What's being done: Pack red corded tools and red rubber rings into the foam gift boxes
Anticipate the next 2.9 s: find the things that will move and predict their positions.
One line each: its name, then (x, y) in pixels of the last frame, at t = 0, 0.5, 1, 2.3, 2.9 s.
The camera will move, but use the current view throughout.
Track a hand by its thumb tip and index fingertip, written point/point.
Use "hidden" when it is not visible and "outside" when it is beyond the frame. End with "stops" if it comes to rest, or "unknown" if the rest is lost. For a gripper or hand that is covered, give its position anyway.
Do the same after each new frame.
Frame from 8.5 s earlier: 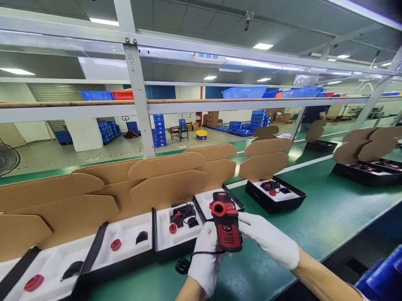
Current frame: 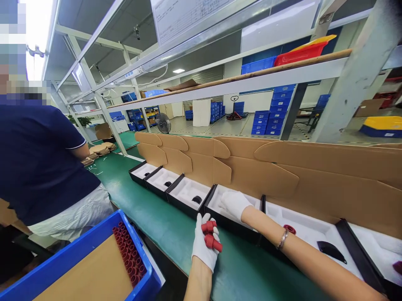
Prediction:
handful of red rubber rings: (210, 235) (238, 267) outside (151, 215) (144, 222)
red rubber ring: hidden hidden outside hidden (174, 193)
left hand: (200, 216)/(207, 216) (243, 244)/(240, 233) outside (146, 206)/(157, 206) (139, 211)/(151, 215)
right hand: (214, 200)/(221, 203) (250, 288)/(252, 275) outside (161, 198)/(160, 194) (151, 213)/(150, 212)

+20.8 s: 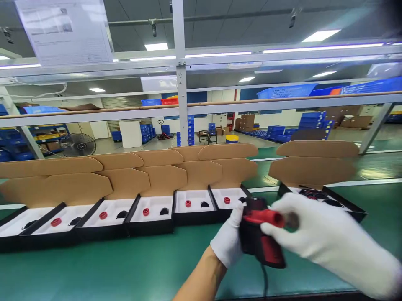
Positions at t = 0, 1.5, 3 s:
red and black corded pump: (261, 232) (241, 184) (234, 168)
black foam-lined gift box: (231, 201) (231, 201) (233, 174)
left hand: (236, 201)/(257, 204) (248, 219)/(243, 217) (225, 206)/(220, 195)

